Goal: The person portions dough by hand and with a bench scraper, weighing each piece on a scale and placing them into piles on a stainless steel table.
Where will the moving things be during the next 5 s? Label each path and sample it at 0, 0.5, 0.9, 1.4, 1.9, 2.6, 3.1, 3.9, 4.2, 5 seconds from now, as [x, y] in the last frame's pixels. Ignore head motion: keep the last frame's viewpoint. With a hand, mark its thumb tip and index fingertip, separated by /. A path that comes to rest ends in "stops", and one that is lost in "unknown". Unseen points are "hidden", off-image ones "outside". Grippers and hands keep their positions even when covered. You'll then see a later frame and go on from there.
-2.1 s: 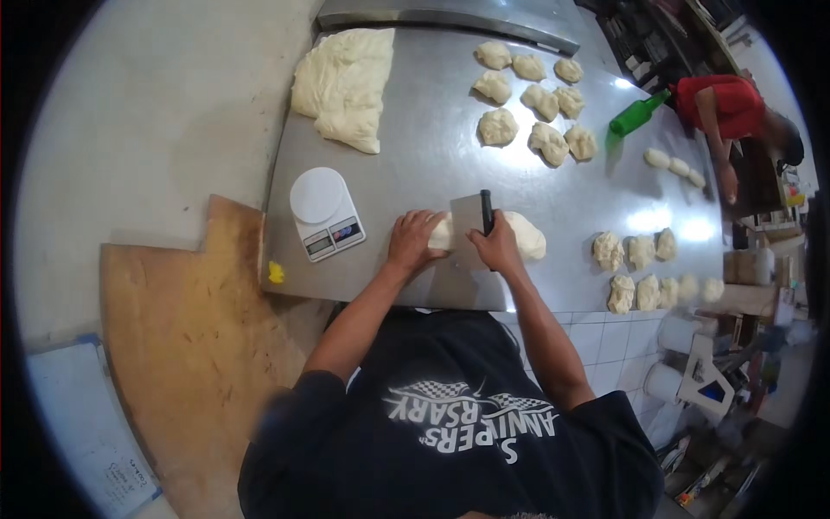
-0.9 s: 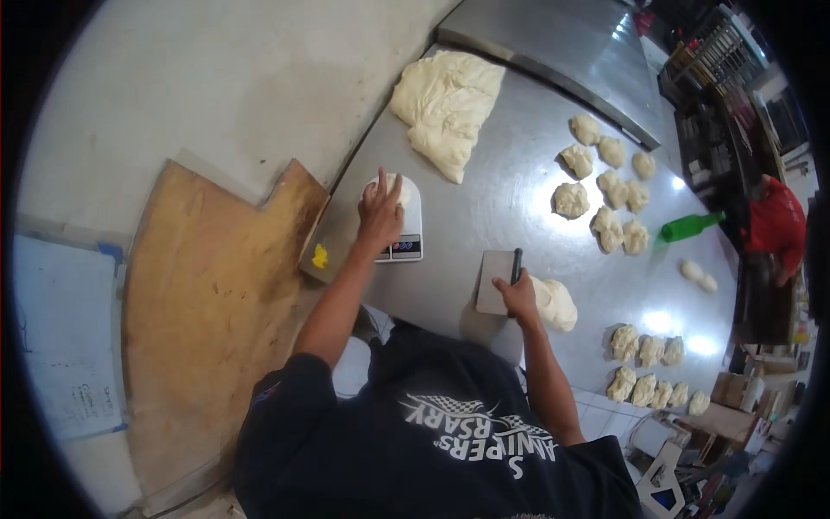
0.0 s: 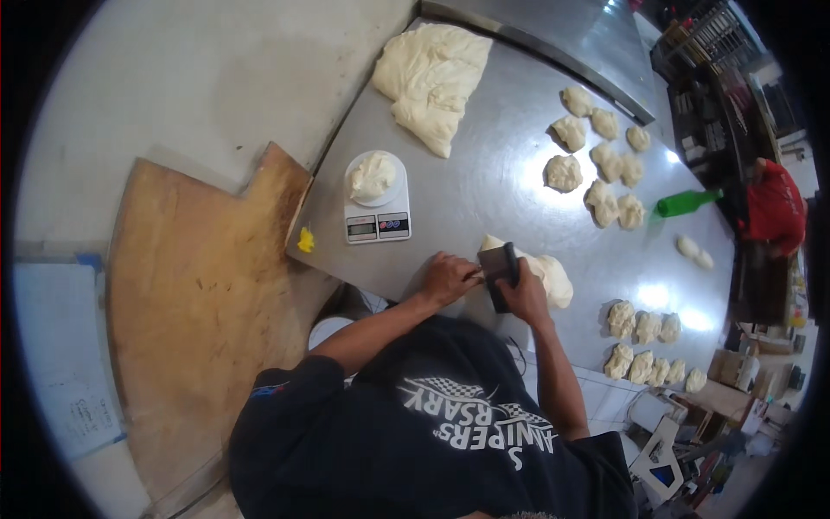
metal bench scraper with black handle: [497, 270] [480, 253] [519, 257] [517, 266] [481, 262] [482, 258] [499, 272] [483, 267] [480, 264] [512, 269]
left hand: [480, 280]/[476, 272] [391, 189]/[387, 168] [475, 254]/[476, 229] [493, 255]/[496, 242] [466, 261]/[466, 251] [431, 218]/[418, 187] [471, 262]/[475, 253] [459, 256]/[458, 250] [392, 190]/[380, 163] [477, 264]/[482, 249]
right hand: [501, 281]/[515, 269] [479, 260]/[497, 252] [513, 256]/[513, 255] [513, 265]/[520, 258] [476, 270]/[496, 262] [479, 257]/[484, 252] [494, 269]/[503, 264] [477, 265]/[493, 262] [475, 262]/[490, 261] [508, 266]/[516, 263]

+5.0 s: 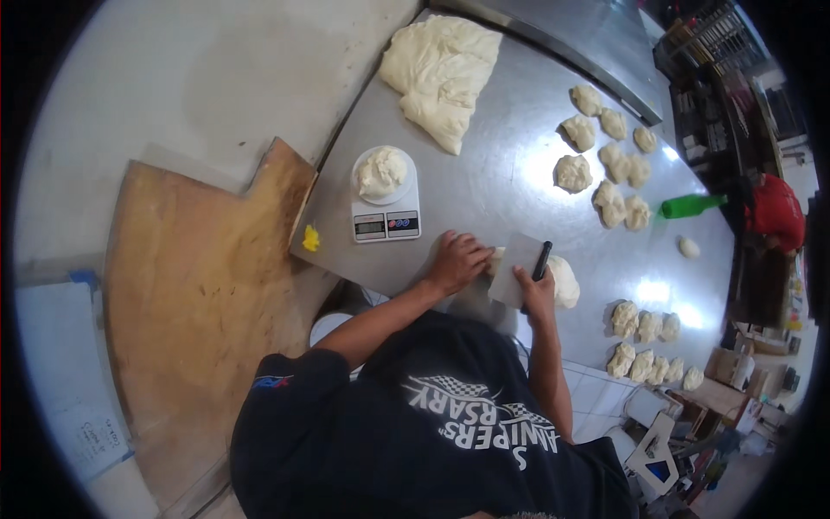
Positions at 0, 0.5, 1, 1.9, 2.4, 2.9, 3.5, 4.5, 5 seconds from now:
metal bench scraper with black handle: [520, 269] [496, 271] [496, 269] [501, 275] [554, 312] [585, 384] [583, 346] [529, 257] [524, 274]
dough portion: [381, 171] [381, 171] [381, 171] [352, 140] [630, 193] [752, 355] hidden [685, 333] [685, 333]
dough portion: hidden hidden hidden hidden hidden hidden hidden [503, 258] [394, 173]
left hand: [485, 264]/[490, 249] [474, 262]/[471, 258] [442, 225]/[440, 218] [347, 121]/[339, 115] [623, 208]/[643, 182] [739, 380]/[761, 357] [549, 308]/[565, 285] [502, 276]/[509, 245] [393, 188]/[382, 149]
right hand: [517, 266]/[524, 262] [491, 271]/[503, 268] [493, 269]/[505, 264] [498, 272]/[509, 274] [558, 312]/[561, 314] [587, 385]/[582, 389] [583, 347]/[582, 348] [518, 263]/[534, 260] [525, 264]/[528, 260]

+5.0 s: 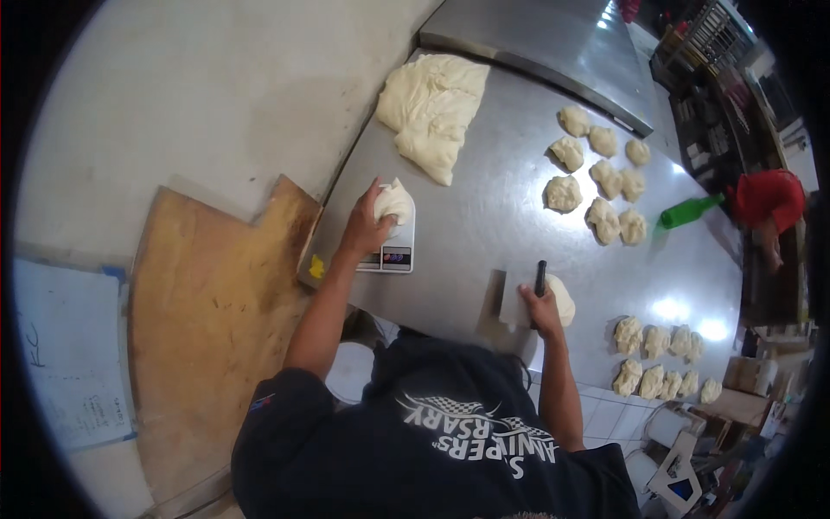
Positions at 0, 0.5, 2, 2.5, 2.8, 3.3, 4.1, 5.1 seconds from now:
metal bench scraper with black handle: [521, 296] [548, 301] [524, 290] [541, 304] [540, 301] [520, 305] [542, 326] [601, 441]
log of dough: [560, 300] [530, 295] [561, 305] stops
dough portion: [393, 204] [384, 209] [384, 209] [384, 209] [384, 209] [393, 206] [413, 187] [770, 349]
left hand: [392, 218]/[381, 183] [518, 296]/[538, 275] [472, 268]/[479, 251] [515, 294]/[520, 285] [514, 298]/[519, 284] [401, 229]/[381, 194] [417, 176]/[417, 182] [772, 384]/[787, 374]
right hand: [521, 286]/[525, 282] [551, 297]/[545, 294] [522, 290]/[521, 289] [537, 301]/[542, 295] [537, 299]/[543, 293] [517, 299]/[528, 300] [544, 326]/[547, 326] [605, 441]/[599, 444]

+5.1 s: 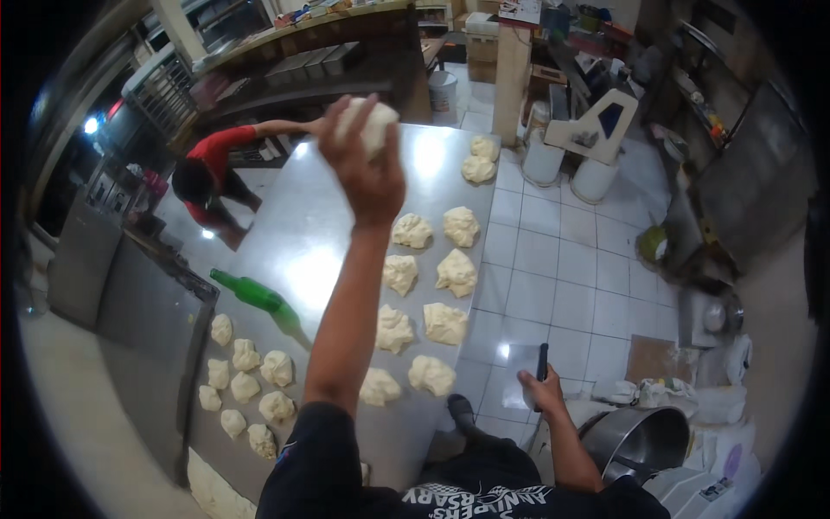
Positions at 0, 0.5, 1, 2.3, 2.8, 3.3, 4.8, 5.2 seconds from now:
metal bench scraper with black handle: [521, 374] [486, 370] [357, 439] [358, 449] [361, 445] [349, 467] [346, 503] [351, 508]
log of dough: [340, 484] [340, 484] [346, 481] hidden [331, 506] stops
dough portion: [367, 127] [431, 199] stops
left hand: [399, 127]/[370, 95] [434, 386]/[420, 366] [377, 484]/[330, 476] outside outside outside/[351, 514] outside outside
right hand: [520, 374]/[528, 369] [480, 367]/[487, 359] [360, 444]/[359, 427] [357, 454]/[359, 440] [352, 444]/[357, 439] [340, 467]/[346, 462] [348, 509]/[347, 496] [347, 511]/[348, 499]

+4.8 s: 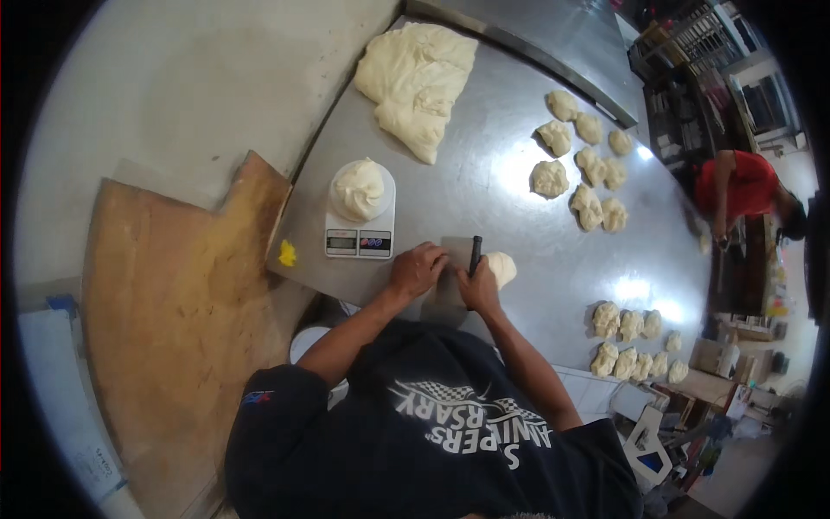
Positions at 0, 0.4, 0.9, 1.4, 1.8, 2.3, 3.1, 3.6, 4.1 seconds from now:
metal bench scraper with black handle: [464, 263] [457, 269] [488, 269] [484, 280] [473, 278] [471, 277] [485, 298] [560, 330] [573, 410]
dough portion: [359, 189] [359, 189] [359, 189] [359, 189] [359, 189] [373, 183] [406, 169] [667, 326] [734, 365]
left hand: [444, 259]/[444, 253] [368, 198]/[361, 175] [453, 274]/[461, 260] [458, 269]/[458, 261] [448, 275]/[446, 263] [385, 207]/[375, 171] [412, 173]/[402, 149] [636, 326]/[668, 315] [726, 382]/[743, 364]
right hand: [457, 266]/[474, 265] [457, 265]/[466, 264] [489, 261]/[491, 259] [482, 276]/[490, 276] [472, 277]/[483, 279] [471, 277]/[484, 280] [489, 294]/[495, 297] [561, 336]/[558, 338] [578, 411]/[572, 413]

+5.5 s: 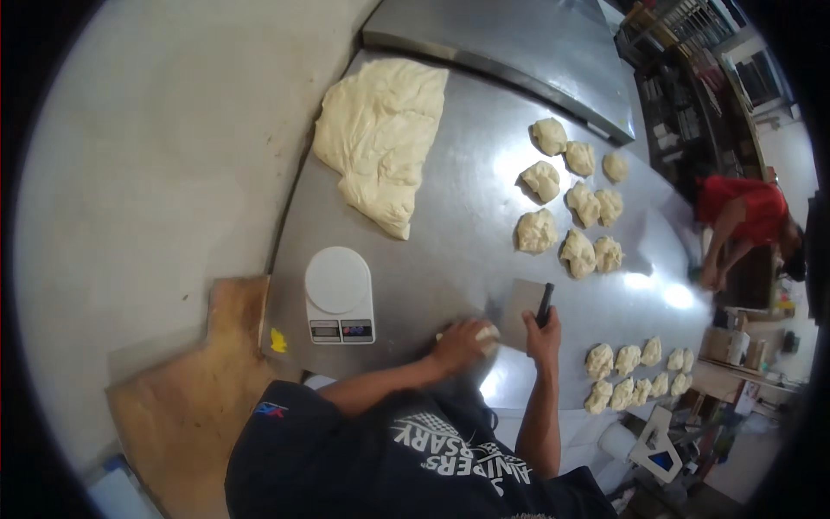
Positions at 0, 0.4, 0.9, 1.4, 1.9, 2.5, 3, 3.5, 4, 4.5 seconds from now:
metal bench scraper with black handle: [529, 311] [521, 331] [468, 325] [477, 238] [435, 60] [428, 52] [461, 80] [436, 65] [462, 83] [436, 96]
log of dough: [480, 339] [467, 340] [423, 319] [409, 318] stops
large slab of dough: [381, 139] [381, 139] [381, 139] [381, 139] [391, 154] [392, 161] [396, 151] [395, 157] stops
left hand: [481, 356]/[492, 339] [462, 360]/[468, 342] [428, 338]/[420, 302] [433, 249]/[419, 208] [409, 77]/[410, 62] [407, 84]/[407, 74] [399, 91]/[399, 80] [408, 89]/[408, 77] [395, 99]/[394, 85] [407, 101]/[398, 83]
right hand: [527, 311]/[535, 315] [518, 335]/[526, 333] [469, 322]/[476, 318] [471, 242]/[483, 239] [427, 62]/[451, 57] [418, 65]/[441, 57] [454, 87]/[477, 82] [429, 75]/[451, 68] [457, 85]/[480, 84] [425, 100]/[450, 94]

